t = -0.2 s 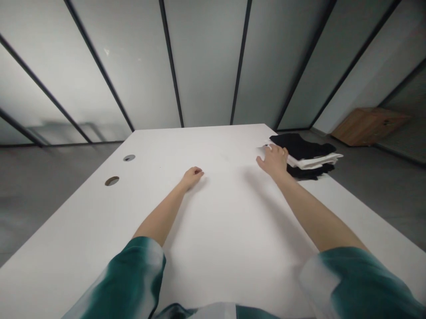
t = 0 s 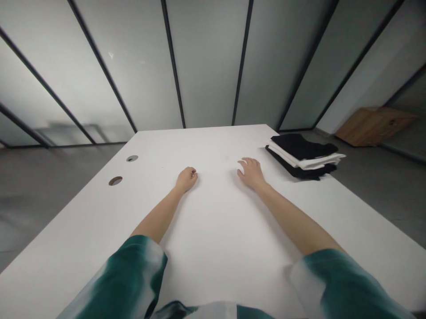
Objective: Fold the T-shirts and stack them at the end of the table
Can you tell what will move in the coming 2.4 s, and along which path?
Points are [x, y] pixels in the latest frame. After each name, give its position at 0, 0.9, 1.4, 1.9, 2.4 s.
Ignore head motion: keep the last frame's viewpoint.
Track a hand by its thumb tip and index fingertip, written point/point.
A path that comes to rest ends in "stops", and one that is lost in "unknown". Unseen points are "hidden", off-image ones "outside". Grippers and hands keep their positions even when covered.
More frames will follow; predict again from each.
left hand: [196, 175]/[198, 173] [202, 180]/[194, 169] stops
right hand: [240, 170]/[239, 163] [232, 177]/[237, 166] [230, 181]/[235, 170] stops

